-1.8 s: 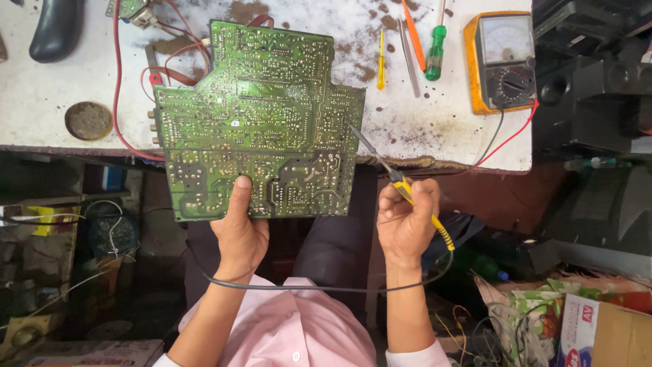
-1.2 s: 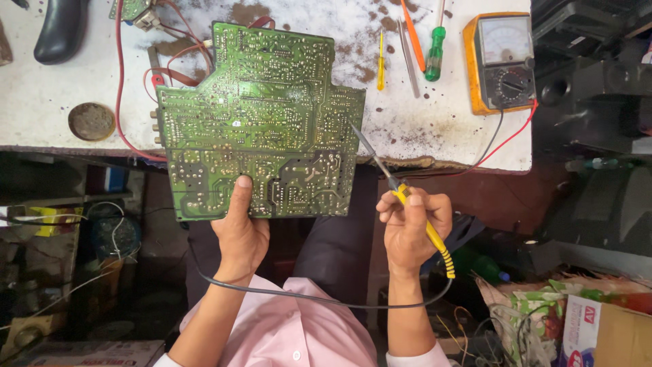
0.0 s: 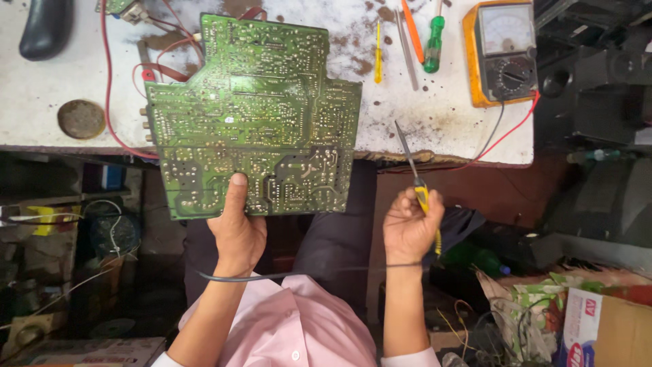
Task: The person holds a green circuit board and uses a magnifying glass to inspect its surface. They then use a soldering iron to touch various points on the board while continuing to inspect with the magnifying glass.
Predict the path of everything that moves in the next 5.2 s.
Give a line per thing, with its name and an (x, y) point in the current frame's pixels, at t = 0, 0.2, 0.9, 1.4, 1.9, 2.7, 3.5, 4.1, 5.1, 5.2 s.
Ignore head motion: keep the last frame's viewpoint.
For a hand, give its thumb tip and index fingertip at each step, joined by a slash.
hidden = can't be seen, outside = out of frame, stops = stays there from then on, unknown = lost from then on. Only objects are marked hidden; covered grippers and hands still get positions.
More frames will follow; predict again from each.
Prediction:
yellow-handled soldering iron: (420, 188) (408, 190) (396, 182) (416, 196) (405, 189) (393, 193) (400, 189) (394, 187) (438, 205) (439, 219)
right hand: (437, 189)/(426, 191) (431, 197)/(426, 201) (416, 185)/(412, 190) (434, 205)/(429, 207) (428, 197)/(424, 199) (408, 199)/(408, 202) (421, 196)/(417, 198) (415, 189)/(409, 194) (460, 214)/(444, 209) (463, 229)/(446, 224)

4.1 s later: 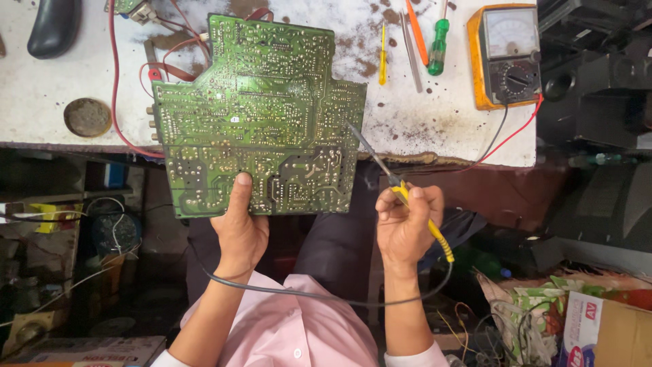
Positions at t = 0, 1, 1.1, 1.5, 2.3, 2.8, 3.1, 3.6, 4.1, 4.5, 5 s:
green circuit board: (264, 122) (263, 143) (261, 151) (252, 167) (235, 147) (229, 144) (224, 137) (235, 124) (241, 119) (254, 138) (281, 129)
yellow-handled soldering iron: (398, 188) (442, 207) (443, 220) (443, 262) (464, 342) (451, 347) (430, 307) (436, 261) (432, 231) (452, 235) (438, 210)
left hand: (243, 178)/(231, 158) (242, 174)/(230, 151) (242, 172)/(231, 155) (242, 172)/(231, 148) (226, 165)/(232, 147) (224, 165)/(238, 150) (221, 163)/(236, 146) (236, 177)/(233, 151) (250, 174)/(231, 147) (250, 179)/(196, 168) (270, 179)/(256, 166)
right hand: (419, 190)/(413, 195) (464, 215)/(447, 211) (466, 231)/(450, 225) (468, 273)/(451, 266) outside/(464, 364) outside (458, 353)/(428, 335) (469, 301)/(436, 289) (464, 259)/(437, 254) (481, 260)/(458, 255) (470, 229)/(448, 225)

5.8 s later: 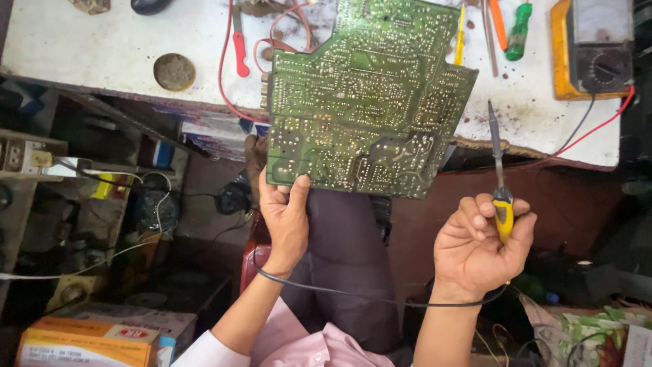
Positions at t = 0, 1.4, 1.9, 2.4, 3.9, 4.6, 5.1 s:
yellow-handled soldering iron: (502, 202) (515, 194) (525, 200) (531, 232) (218, 122) (519, 200) (493, 206)
black magnifying glass: (150, 6) (150, 6) outside hidden (126, 25) (293, 120) (429, 150)
left hand: (304, 173)/(283, 152) (229, 175)/(214, 155) outside unknown
right hand: (536, 220)/(517, 215) (538, 200)/(528, 187) (552, 206)/(539, 201) (557, 249)/(544, 232) (197, 111)/(189, 98) (544, 215)/(531, 197) (518, 219)/(509, 208)

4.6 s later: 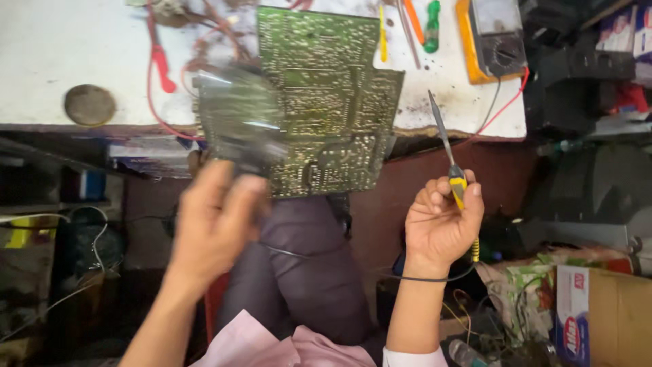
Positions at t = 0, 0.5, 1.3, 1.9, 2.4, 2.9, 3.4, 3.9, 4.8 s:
yellow-handled soldering iron: (456, 178) (437, 187) (420, 168) (425, 169) (439, 167) (424, 167) (422, 167) (439, 169) (421, 162)
black magnifying glass: (241, 133) (382, 143) (386, 145) stops
left hand: (250, 178)/(249, 183) (375, 185)/(364, 168) (381, 187)/(368, 168) stops
right hand: (478, 188)/(466, 174) (459, 195)/(450, 186) (441, 171)/(430, 163) (442, 174)/(436, 167) (456, 169)/(445, 160) (444, 171)/(436, 166) (442, 173)/(434, 169) (455, 171)/(443, 163) (439, 162)/(426, 157)

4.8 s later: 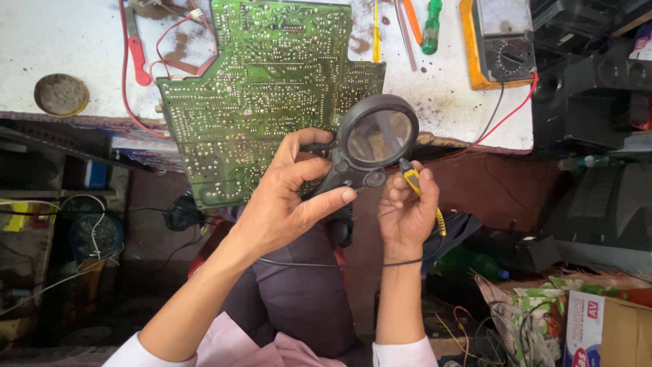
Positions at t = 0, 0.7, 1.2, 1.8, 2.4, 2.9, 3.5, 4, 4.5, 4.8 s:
yellow-handled soldering iron: (410, 172) (416, 179) (410, 172) (432, 175) (410, 177) (411, 181) (430, 183) (411, 175) (411, 180) (440, 184)
right hand: (429, 174)/(415, 166) (436, 183)/(427, 178) (431, 172)/(416, 166) (452, 178)/(440, 171) (431, 182)/(420, 175) (430, 186)/(421, 180) (446, 184)/(433, 176) (429, 176)/(418, 171) (431, 184)/(422, 178) (453, 184)/(439, 179)

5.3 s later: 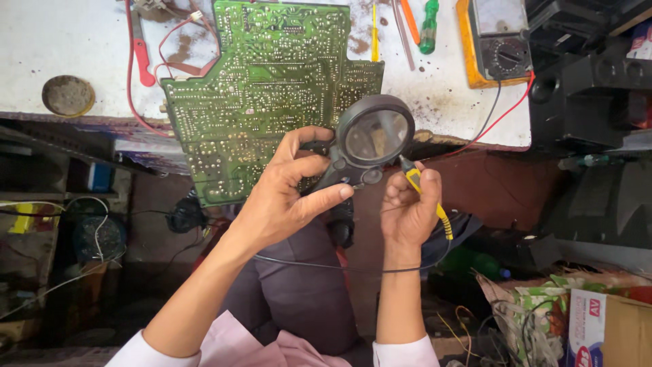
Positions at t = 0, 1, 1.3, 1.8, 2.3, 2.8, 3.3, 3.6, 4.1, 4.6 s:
yellow-handled soldering iron: (412, 172) (425, 183) (432, 176) (411, 173) (411, 176) (412, 177) (414, 178) (410, 178) (409, 175) (420, 179)
right hand: (433, 176)/(421, 170) (446, 188)/(435, 184) (449, 178)/(436, 173) (431, 175)/(418, 169) (431, 178)/(419, 174) (434, 180)/(423, 173) (434, 181)/(424, 175) (432, 180)/(420, 173) (429, 177)/(416, 171) (441, 185)/(427, 178)

